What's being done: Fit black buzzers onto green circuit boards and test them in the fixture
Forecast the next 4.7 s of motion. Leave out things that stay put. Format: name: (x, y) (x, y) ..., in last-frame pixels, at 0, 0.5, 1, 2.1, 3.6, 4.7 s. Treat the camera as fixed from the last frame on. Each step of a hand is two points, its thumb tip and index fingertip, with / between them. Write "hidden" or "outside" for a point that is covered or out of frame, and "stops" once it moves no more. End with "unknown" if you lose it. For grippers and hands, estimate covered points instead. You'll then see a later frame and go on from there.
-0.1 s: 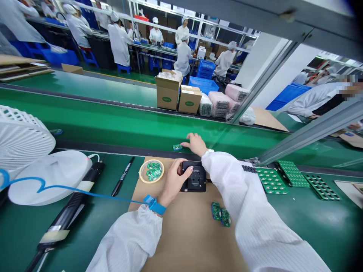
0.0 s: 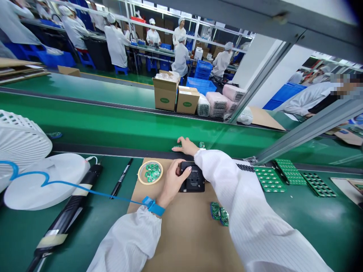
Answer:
blue module with green circuit board: (162, 150) (196, 168) (196, 178) (198, 177) (211, 148) (211, 148)
blue module with green circuit board: (216, 211) (216, 211) hidden hidden (217, 210) (198, 179)
right hand: (175, 150)/(179, 143) (195, 174)/(196, 172) (194, 184)/(192, 179) (193, 183)/(203, 160) (219, 213)/(208, 199) (195, 183)/(196, 170)

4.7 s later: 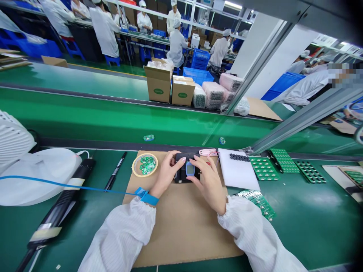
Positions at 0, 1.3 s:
right hand: (188, 174)/(189, 161) (188, 174)/(182, 161)

